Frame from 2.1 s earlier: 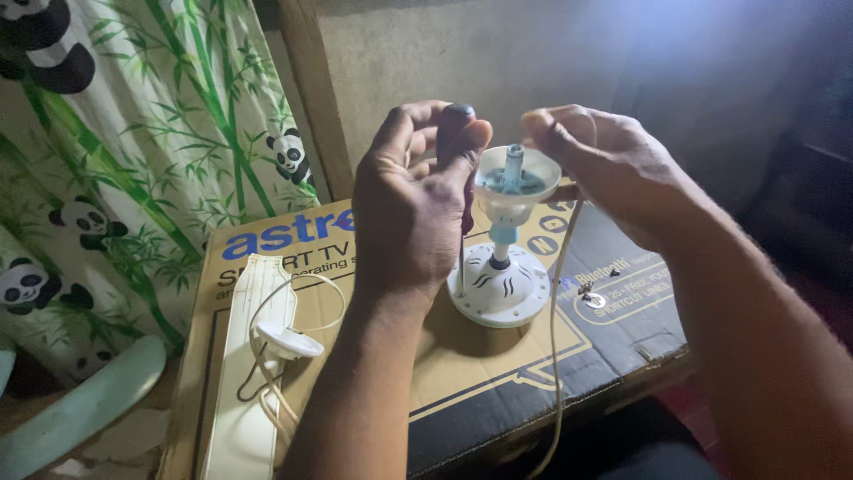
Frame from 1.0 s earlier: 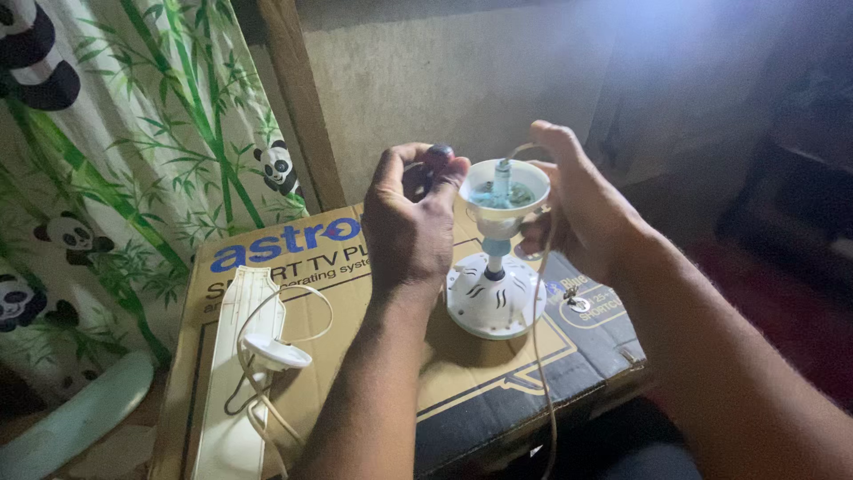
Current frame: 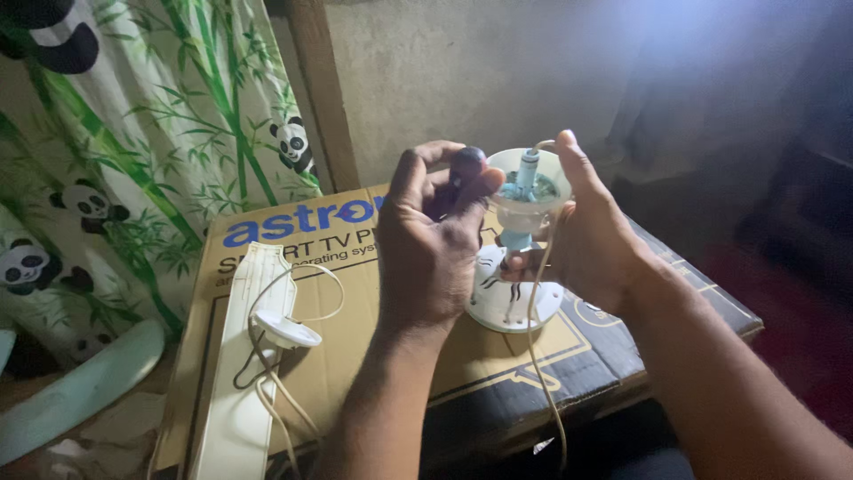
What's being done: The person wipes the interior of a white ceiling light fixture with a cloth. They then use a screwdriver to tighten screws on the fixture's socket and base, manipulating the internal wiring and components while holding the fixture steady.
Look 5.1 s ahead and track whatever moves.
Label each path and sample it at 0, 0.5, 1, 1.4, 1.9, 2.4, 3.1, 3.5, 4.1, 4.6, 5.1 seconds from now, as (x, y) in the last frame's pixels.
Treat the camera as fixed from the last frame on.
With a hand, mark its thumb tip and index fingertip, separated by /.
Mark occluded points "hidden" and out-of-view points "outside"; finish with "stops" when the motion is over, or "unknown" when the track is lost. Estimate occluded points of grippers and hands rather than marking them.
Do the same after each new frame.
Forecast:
red and black screwdriver: (467, 184) (471, 209) (460, 207) (461, 206) (455, 199) (464, 185) (466, 213) (476, 209) (482, 194) (497, 192) (495, 193)
left hand: (499, 170)/(475, 153) (486, 173)/(479, 164) (485, 171)/(455, 160) (492, 171)/(462, 166) (482, 172)/(477, 170) (502, 151)/(480, 160) (486, 183)/(477, 159) (508, 196)/(492, 169) (511, 179)/(493, 141) (540, 177)/(520, 153) (527, 186)/(503, 137)
right hand: (571, 135)/(498, 183) (564, 132)/(495, 178) (577, 138)/(518, 178) (586, 133)/(533, 170) (560, 164)/(522, 184) (570, 151)/(502, 188) (524, 165)/(497, 171) (551, 153)/(492, 188) (556, 146)/(502, 193) (569, 157)/(497, 197) (570, 150)/(489, 185)

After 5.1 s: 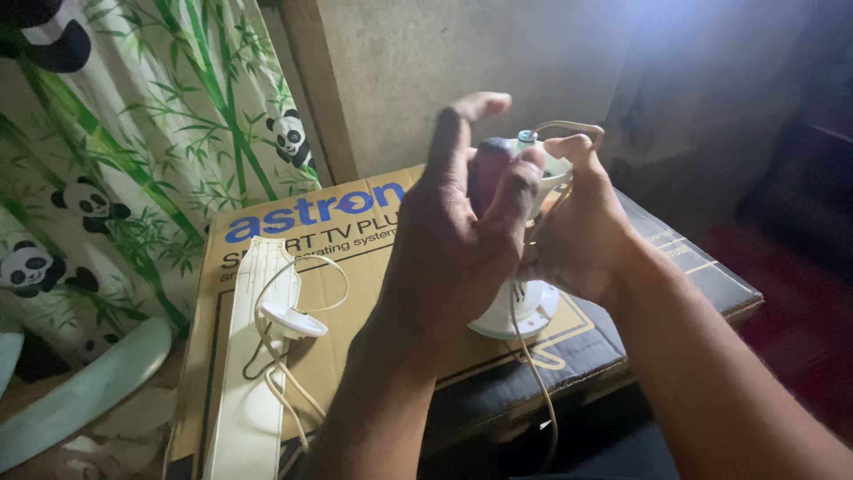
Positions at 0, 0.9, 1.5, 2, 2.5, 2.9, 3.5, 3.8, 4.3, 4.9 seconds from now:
red and black screwdriver: (488, 180) (502, 183) (484, 189) (475, 193) (471, 197) (478, 193) (476, 193) (469, 206) stops
left hand: (519, 172)/(495, 124) (522, 177)/(539, 124) (548, 168)/(504, 115) (532, 182)/(479, 157) (490, 158)/(503, 125) (528, 171)/(488, 151) (520, 166)/(474, 156) (478, 155)/(481, 129) (478, 153)/(483, 137) (471, 144)/(487, 144)
right hand: (563, 136)/(484, 174) (567, 140)/(490, 196) (567, 138)/(494, 181) (566, 141)/(493, 191) (555, 136)/(494, 185) (556, 140)/(500, 189) (561, 142)/(503, 200) (558, 139)/(496, 198) (563, 142)/(498, 204) (555, 142)/(502, 207)

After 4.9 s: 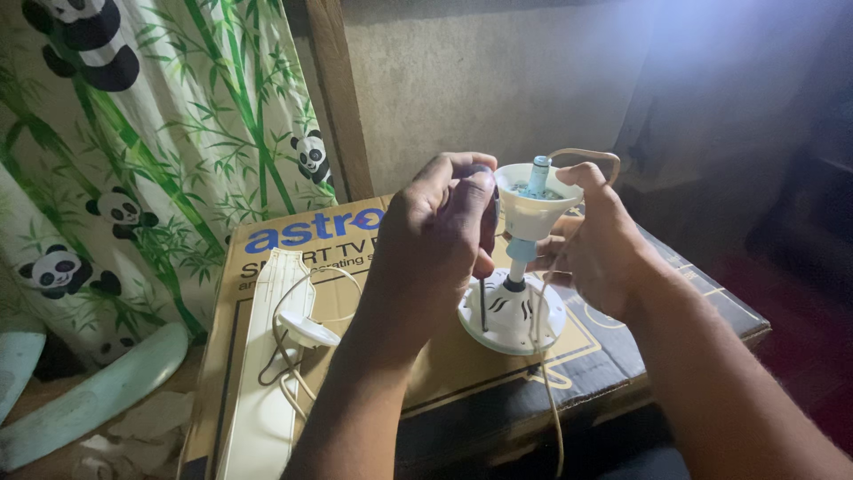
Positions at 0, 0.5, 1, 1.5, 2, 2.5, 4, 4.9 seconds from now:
red and black screwdriver: (486, 227) (479, 218) (476, 214) (477, 216) (474, 220) (478, 220) (485, 208) (480, 221)
left hand: (488, 170)/(502, 169) (512, 181)/(475, 170) (512, 182)/(471, 169) (517, 185)/(469, 170) (512, 187)/(469, 171) (514, 195)/(476, 183) (510, 192)/(483, 180) (509, 188)/(505, 167)
right hand: (565, 168)/(513, 227) (570, 170)/(530, 234) (567, 168)/(526, 238) (568, 167)/(520, 241) (565, 174)/(522, 219) (565, 168)/(503, 220) (569, 166)/(497, 210) (560, 167)/(498, 206)

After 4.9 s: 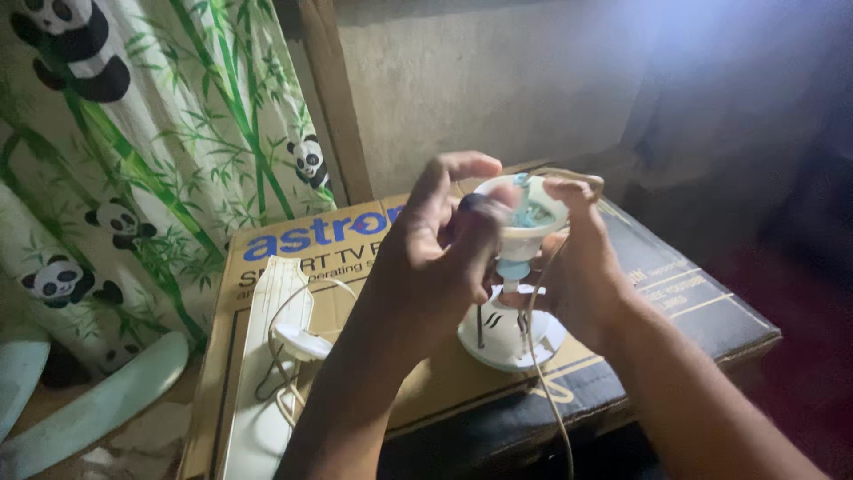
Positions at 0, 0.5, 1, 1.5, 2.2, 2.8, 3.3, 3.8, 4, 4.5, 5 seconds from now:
red and black screwdriver: (476, 237) (493, 237) (493, 235) (489, 233) (496, 227) (472, 224) (494, 206) (495, 221) (496, 234) (514, 232) (488, 215)
white ceiling fixture with cord: (513, 269) (516, 270) (515, 268) (514, 268) (524, 270) (520, 268) (533, 262) (541, 263) (527, 266) (531, 267) (519, 266)
left hand: (505, 204)/(501, 181) (533, 224)/(490, 209) (517, 238)/(494, 212) (509, 218)/(522, 205) (525, 222)/(508, 205) (509, 211)/(469, 193) (511, 203)/(503, 175) (510, 219)/(515, 194) (532, 227)/(496, 209) (533, 231)/(534, 202) (504, 208)/(517, 192)
right hand: (561, 179)/(498, 215) (559, 181)/(489, 233) (559, 181)/(488, 229) (549, 179)/(505, 212) (545, 212)/(505, 218) (538, 205)/(508, 212) (552, 203)/(507, 208) (543, 207)/(503, 216) (555, 213)/(526, 207) (557, 213)/(501, 239) (546, 204)/(507, 229)

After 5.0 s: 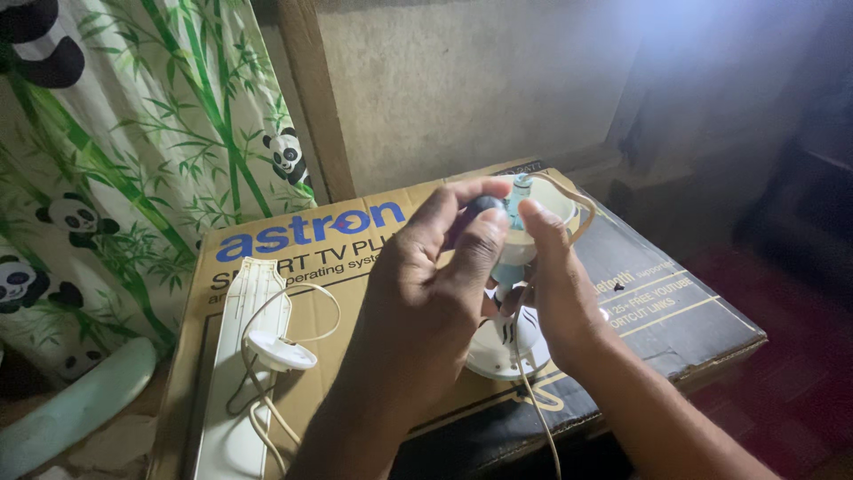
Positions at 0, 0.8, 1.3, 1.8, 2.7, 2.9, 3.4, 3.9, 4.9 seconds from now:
red and black screwdriver: (480, 224) (494, 231) (465, 252) (462, 235) (446, 238) (451, 230) (457, 237) (458, 240) (468, 243)
left hand: (498, 217)/(511, 198) (515, 239)/(507, 206) (457, 214)/(483, 192) (501, 224)/(466, 191) (499, 221)/(450, 215) (477, 218)/(473, 187) (501, 225)/(451, 186) (500, 218)/(450, 198) (514, 231)/(467, 197)
right hand: (538, 208)/(496, 232) (536, 207)/(492, 240) (537, 208)/(493, 240) (527, 207)/(489, 244) (522, 208)/(483, 247) (528, 205)/(486, 241) (531, 205)/(488, 240) (532, 203)/(489, 241) (534, 208)/(492, 250)

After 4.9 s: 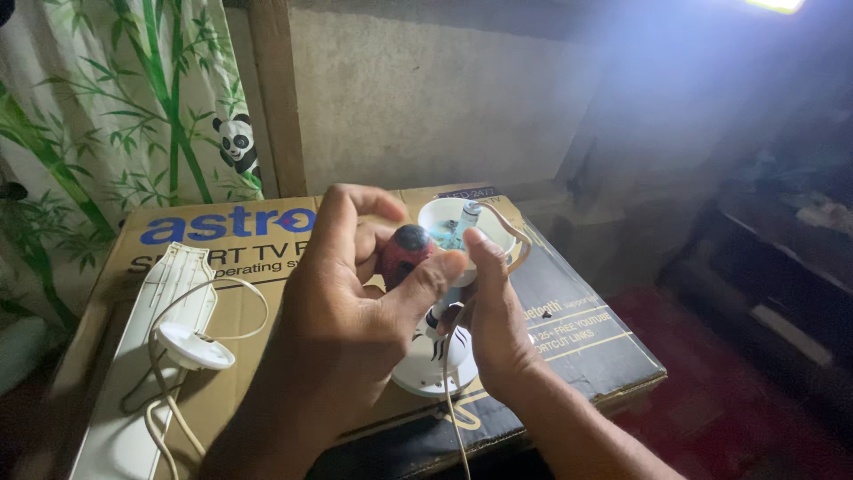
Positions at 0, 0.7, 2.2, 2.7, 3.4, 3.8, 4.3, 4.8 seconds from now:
red and black screwdriver: (407, 261) (406, 253) (402, 260) (396, 260) (390, 268) (403, 275) (415, 276) (403, 284)
left hand: (451, 256)/(412, 216) (423, 238)/(434, 222) (443, 253)/(400, 218) (439, 249)/(393, 226) (423, 259)/(394, 222) (447, 266)/(408, 248) (455, 267)/(428, 255) (413, 239)/(432, 236)
right hand: (478, 234)/(436, 268) (485, 232)/(438, 259) (491, 241)/(435, 263) (496, 230)/(432, 252) (490, 242)/(428, 253) (492, 234)/(426, 252) (483, 231)/(439, 260) (478, 234)/(426, 282)

